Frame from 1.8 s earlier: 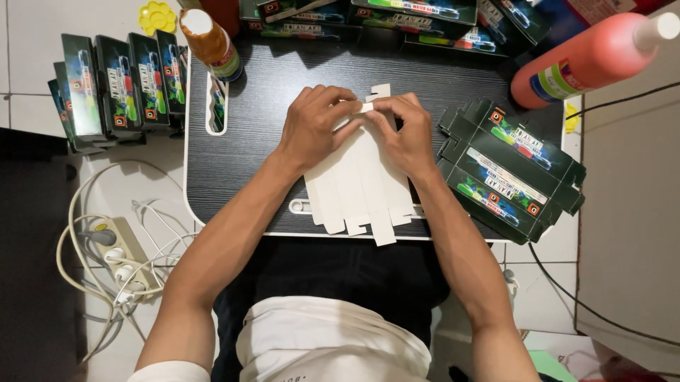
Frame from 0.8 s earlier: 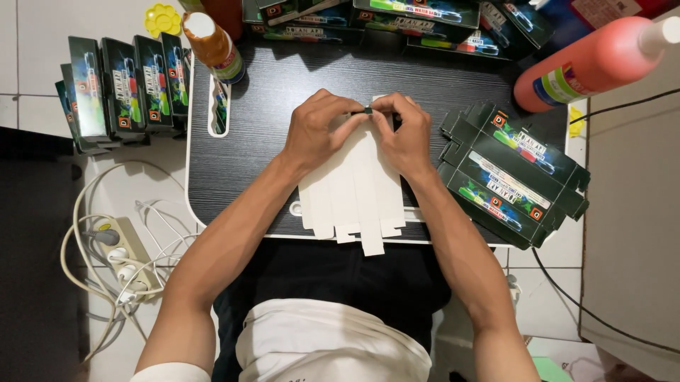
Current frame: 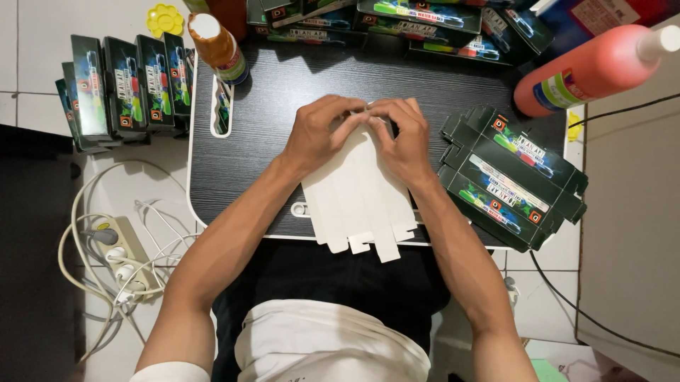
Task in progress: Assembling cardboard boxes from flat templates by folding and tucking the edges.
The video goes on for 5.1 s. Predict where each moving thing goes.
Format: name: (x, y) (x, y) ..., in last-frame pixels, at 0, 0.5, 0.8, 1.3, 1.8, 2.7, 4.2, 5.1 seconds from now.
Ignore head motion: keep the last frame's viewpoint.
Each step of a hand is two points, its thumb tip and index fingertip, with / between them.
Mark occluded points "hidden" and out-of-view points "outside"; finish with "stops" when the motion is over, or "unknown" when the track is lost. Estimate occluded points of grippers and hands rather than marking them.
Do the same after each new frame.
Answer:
dark green printed cardboard box template with white inside: (358, 183) (366, 179) (373, 174) (378, 162) (380, 160) stops
left hand: (364, 116)/(365, 107) (347, 126)/(358, 100) (353, 118)/(360, 108) (341, 122)/(357, 111) (352, 122)/(353, 120) (354, 120)/(350, 120) (356, 110)/(355, 106) (348, 106)/(351, 99)
right hand: (366, 116)/(365, 115) (395, 110)/(395, 113) (378, 118)/(379, 113) (362, 142)/(370, 106) (362, 137)/(359, 118) (372, 121)/(368, 110) (373, 122)/(368, 104) (396, 104)/(411, 78)

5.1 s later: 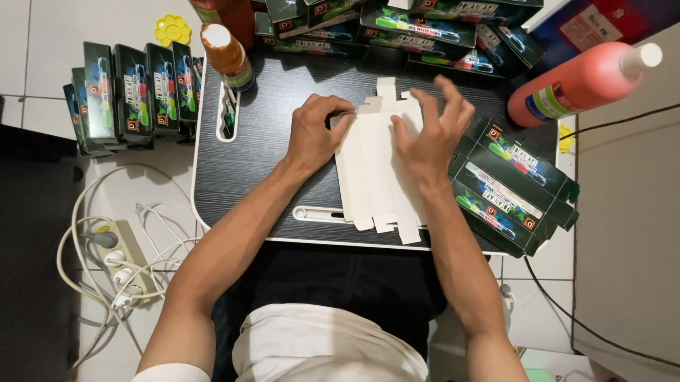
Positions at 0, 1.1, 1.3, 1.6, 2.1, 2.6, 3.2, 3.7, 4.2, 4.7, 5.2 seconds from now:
dark green printed cardboard box template with white inside: (380, 164) (383, 162) (384, 161) (384, 162) (383, 161) (377, 161) (378, 150) (377, 153) (364, 171) (369, 182) (364, 182)
left hand: (350, 116)/(353, 110) (336, 126)/(338, 122) (336, 125)/(337, 121) (336, 126)/(336, 123) (336, 124)/(337, 120) (338, 125)/(336, 116) (356, 108)/(348, 89) (349, 106)/(346, 106) (351, 118)/(359, 106) (354, 134)/(353, 133) (358, 129)/(358, 130)
right hand: (395, 116)/(410, 92) (352, 144)/(342, 121) (354, 143)/(343, 121) (356, 138)/(354, 118) (359, 139)/(353, 114) (362, 130)/(361, 110) (399, 115)/(438, 81) (403, 111)/(431, 81) (392, 133)/(393, 115) (388, 129)/(388, 115) (381, 131)/(385, 120)

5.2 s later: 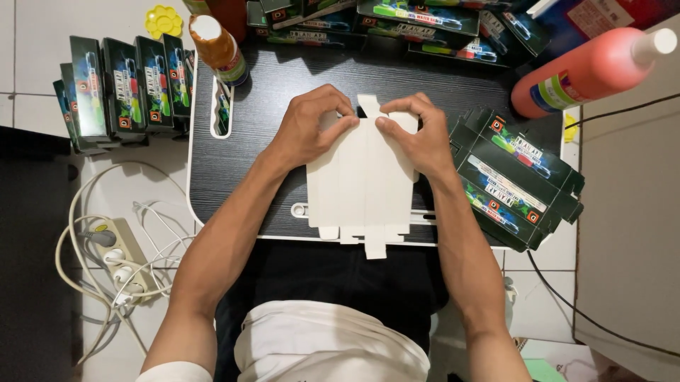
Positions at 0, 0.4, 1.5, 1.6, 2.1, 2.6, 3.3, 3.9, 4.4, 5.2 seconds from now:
dark green printed cardboard box template with white inside: (361, 175) (353, 175) (348, 167) (349, 167) (355, 141) (361, 107) (375, 147) (359, 145) (362, 162) (363, 151)
left hand: (353, 120)/(353, 120) (354, 116)/(354, 106) (345, 105)/(341, 98) (345, 106)/(341, 96) (345, 106)/(327, 56) (325, 102)/(341, 94) (347, 113)/(338, 69) (335, 110)/(342, 94) (347, 138)/(351, 106) (347, 146)/(340, 131)
right hand: (377, 121)/(382, 109) (366, 129)/(373, 111) (389, 121)/(393, 122) (393, 119)/(392, 120) (407, 110)/(420, 79) (404, 103)/(430, 71) (435, 102)/(395, 101) (403, 109)/(419, 85) (369, 121)/(378, 110) (366, 151)/(373, 128)

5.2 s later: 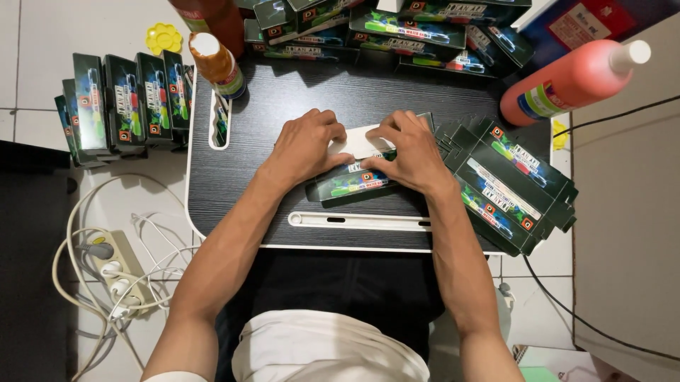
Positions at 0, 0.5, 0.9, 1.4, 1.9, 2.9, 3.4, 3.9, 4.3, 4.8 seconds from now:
dark green printed cardboard box template with white inside: (361, 161) (363, 161) (359, 159) (362, 157) (362, 163) (367, 167) (366, 154) (364, 157) (358, 153) (358, 145)
left hand: (345, 157)/(338, 142) (349, 153)/(345, 143) (354, 152)/(342, 151) (344, 149)/(319, 149) (361, 146)/(357, 146) (337, 154)/(341, 139) (338, 130)/(341, 129) (348, 153)/(339, 149) (346, 145)/(350, 137) (357, 153)/(354, 131)
right hand: (364, 161)/(370, 140) (359, 148)/(358, 139) (366, 146)/(364, 135) (390, 133)/(388, 127) (370, 141)/(362, 131) (379, 152)/(392, 116) (396, 122)/(395, 118) (386, 145)/(390, 141) (371, 137)/(381, 129) (361, 143)/(356, 123)

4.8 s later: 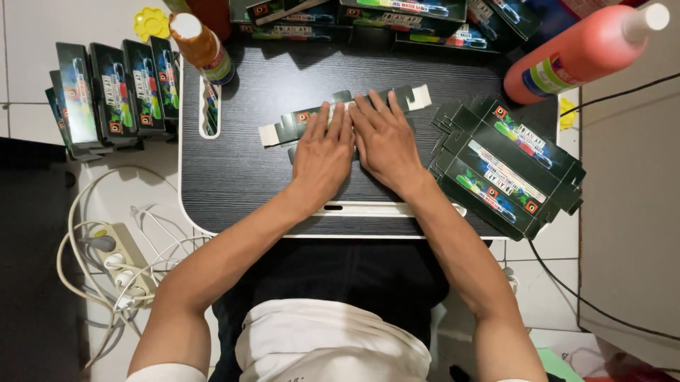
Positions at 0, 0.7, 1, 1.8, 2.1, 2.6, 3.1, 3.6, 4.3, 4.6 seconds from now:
dark green printed cardboard box template with white inside: (353, 128) (347, 123) (351, 120) (354, 122) (346, 123) (342, 134) (364, 92) (366, 164) (347, 136) (344, 131)
left hand: (352, 137)/(349, 113) (332, 131)/(320, 110) (331, 126)/(319, 112) (338, 127)/(323, 90) (327, 123)/(312, 86) (323, 138)/(308, 115) (331, 120)/(305, 106) (319, 97)/(296, 57) (310, 116)/(299, 83) (308, 111)/(304, 107)
right hand: (356, 126)/(350, 105) (367, 122)/(361, 97) (388, 114)/(380, 92) (402, 98)/(422, 61) (391, 99)/(433, 54) (395, 103)/(412, 70) (399, 109)/(422, 61) (380, 163)/(368, 122) (386, 119)/(384, 97) (381, 108)/(378, 106)

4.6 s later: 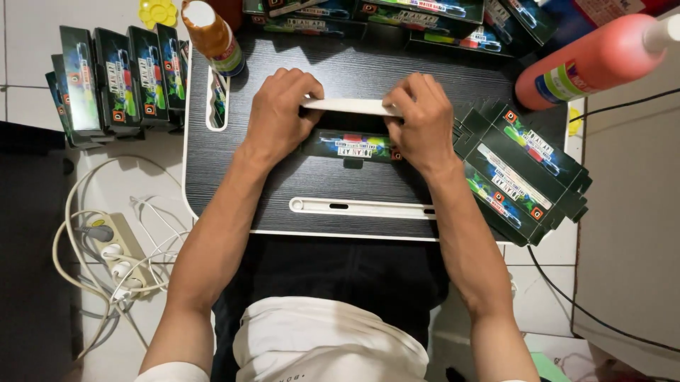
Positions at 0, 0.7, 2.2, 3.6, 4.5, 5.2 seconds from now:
dark green printed cardboard box template with white inside: (354, 127) (356, 135) (345, 118) (364, 117) (375, 149) (382, 140)
left hand: (319, 106)/(316, 101) (338, 122)/(328, 108) (345, 126)/(340, 101) (349, 116)/(335, 92) (337, 98)/(335, 90) (359, 103)/(352, 67)
right hand: (392, 106)/(390, 103) (375, 126)/(377, 116) (351, 132)/(350, 110) (433, 84)/(447, 63) (395, 129)/(400, 103) (404, 120)/(408, 98)

